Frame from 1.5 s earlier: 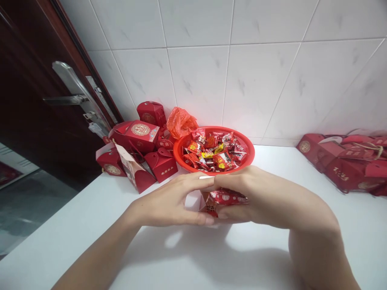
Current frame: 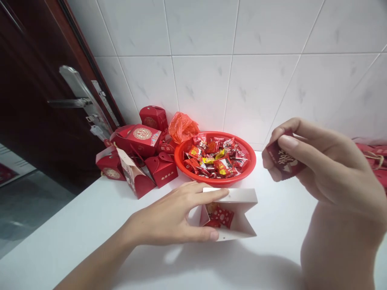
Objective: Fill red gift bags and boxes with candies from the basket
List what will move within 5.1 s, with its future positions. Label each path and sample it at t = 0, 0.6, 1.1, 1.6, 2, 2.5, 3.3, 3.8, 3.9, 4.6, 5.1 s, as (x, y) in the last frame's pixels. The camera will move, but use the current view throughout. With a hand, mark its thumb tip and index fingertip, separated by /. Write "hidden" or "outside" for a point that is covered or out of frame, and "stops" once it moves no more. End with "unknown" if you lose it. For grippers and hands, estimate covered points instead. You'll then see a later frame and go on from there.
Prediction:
red gift bag with window: (227, 214) (224, 220) (229, 221) (228, 204) (212, 201) (213, 228) (229, 232) (231, 236) (231, 237) (244, 257) (242, 248)
dark red snack packet: (285, 156) (228, 211) (224, 218) (224, 218) hidden hidden hidden hidden hidden hidden hidden
left hand: (220, 241)/(229, 192) (219, 235)/(229, 210) (220, 244)/(235, 205) (219, 212)/(228, 188) (204, 179)/(212, 169) (205, 179)/(214, 174) (222, 199)/(220, 183) (220, 200)/(220, 188) (221, 200)/(221, 189) (229, 215)/(231, 200) (234, 208)/(231, 212)
right hand: (278, 140)/(276, 149) (227, 213)/(214, 222) (237, 212)/(232, 211) (237, 199)/(234, 193) (225, 185)/(217, 168) (228, 220)/(217, 193) (243, 211)/(234, 200) (241, 211)/(236, 205) (242, 210)/(237, 204) (259, 204)/(256, 215) (263, 209)/(259, 218)

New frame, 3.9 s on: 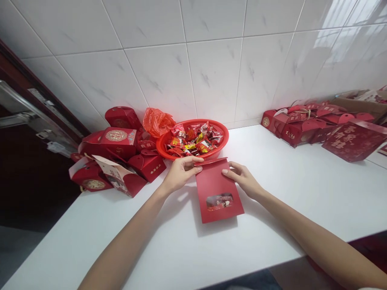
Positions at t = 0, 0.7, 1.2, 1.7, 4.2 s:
red gift bag with window: (219, 192) (229, 197) (226, 192) (227, 189) hidden
left hand: (205, 168)/(204, 162) (212, 175)/(212, 166) (214, 168)/(214, 174) (212, 170)/(215, 173) (119, 140)/(123, 136)
right hand: (222, 169)/(219, 169) (231, 160)/(232, 170) (235, 162)/(234, 170) (238, 159)/(235, 168) (181, 289)/(177, 281)

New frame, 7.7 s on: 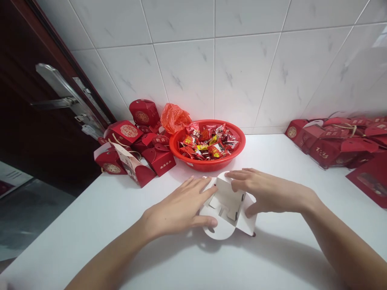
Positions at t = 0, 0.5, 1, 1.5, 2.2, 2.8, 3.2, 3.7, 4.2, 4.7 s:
red gift box with cord handles: (228, 209) (220, 193) (217, 186) stops
handful of wrapped candies: hidden hidden hidden hidden hidden hidden (216, 126) (216, 117) (224, 121) (231, 120)
left hand: (219, 223)/(219, 193) (217, 205)/(215, 184) (200, 139)/(203, 141) (199, 131)/(207, 126) (212, 140)/(213, 130) (219, 134)/(217, 123) (223, 129)/(219, 129) (218, 109)/(217, 117) (224, 116)/(221, 125) (216, 126)/(218, 127)

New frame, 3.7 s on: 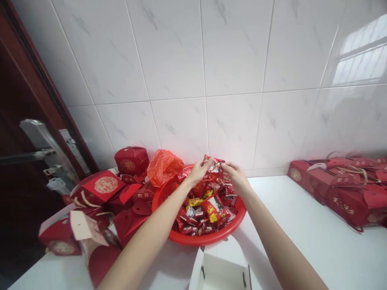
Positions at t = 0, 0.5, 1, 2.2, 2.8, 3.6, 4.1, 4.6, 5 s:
handful of wrapped candies: (214, 167) (223, 171) (231, 170) (225, 176) (233, 174) (232, 174) (232, 175) (230, 176) (226, 176)
left hand: (215, 159)/(215, 165) (222, 166)/(219, 174) (215, 173)/(217, 173) (223, 164)/(222, 170) (214, 187)/(218, 178) (210, 187)/(211, 185) (217, 166)/(214, 168) (218, 167)/(219, 166) (223, 177)/(220, 168)
right hand: (220, 163)/(222, 167) (229, 163)/(232, 166) (236, 162)/(239, 163) (219, 170)/(221, 170) (228, 167)/(232, 168) (228, 168)/(231, 169) (228, 168)/(231, 169) (226, 169)/(228, 169) (224, 164)/(225, 168)

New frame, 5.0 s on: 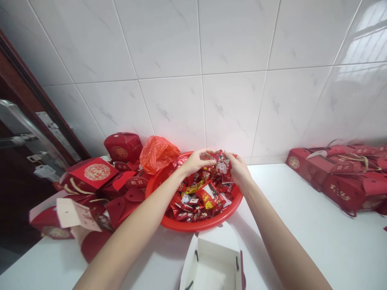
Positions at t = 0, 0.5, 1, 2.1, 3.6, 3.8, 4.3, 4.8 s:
handful of wrapped candies: (222, 163) (228, 160) (227, 161) (222, 159) (229, 154) (227, 154) (225, 155) (225, 156)
left hand: (218, 164)/(216, 155) (205, 173)/(207, 168) (200, 166)/(203, 167) (214, 156)/(211, 152) (196, 190)/(189, 193) (194, 181)/(185, 185) (185, 188)/(194, 179) (193, 196)/(193, 199)
right hand: (220, 150)/(221, 155) (222, 154)/(226, 153) (221, 155)/(224, 152) (217, 155)/(220, 152) (221, 145)/(221, 145) (220, 145)/(220, 145) (217, 148)/(217, 148) (216, 148)/(217, 148)

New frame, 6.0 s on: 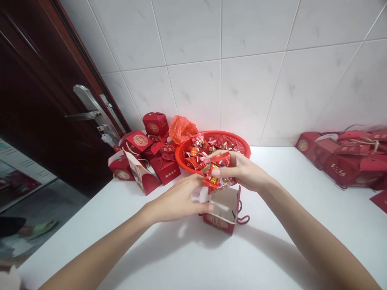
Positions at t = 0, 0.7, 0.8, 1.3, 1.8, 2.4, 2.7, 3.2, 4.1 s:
red gift box with cord handles: (221, 209) (217, 213) (217, 213) (217, 215) (217, 214) (222, 223) (225, 214) stops
handful of wrapped candies: (217, 169) (217, 195) (216, 196) (216, 203) (217, 209) (220, 215) (226, 210) stops
left hand: (213, 206)/(214, 192) (208, 225)/(209, 196) (208, 225)/(209, 195) (209, 227)/(212, 196) (211, 225)/(216, 198) (215, 237)/(217, 199) (211, 201)/(212, 175) (202, 170)/(211, 165) (207, 166)/(213, 165)
right hand: (212, 173)/(207, 164) (216, 198)/(214, 194) (217, 199)/(216, 196) (219, 201)/(222, 203) (224, 200)/(219, 205) (229, 226)/(227, 229) (236, 219)/(233, 219) (232, 167)/(226, 169) (223, 164)/(217, 162)

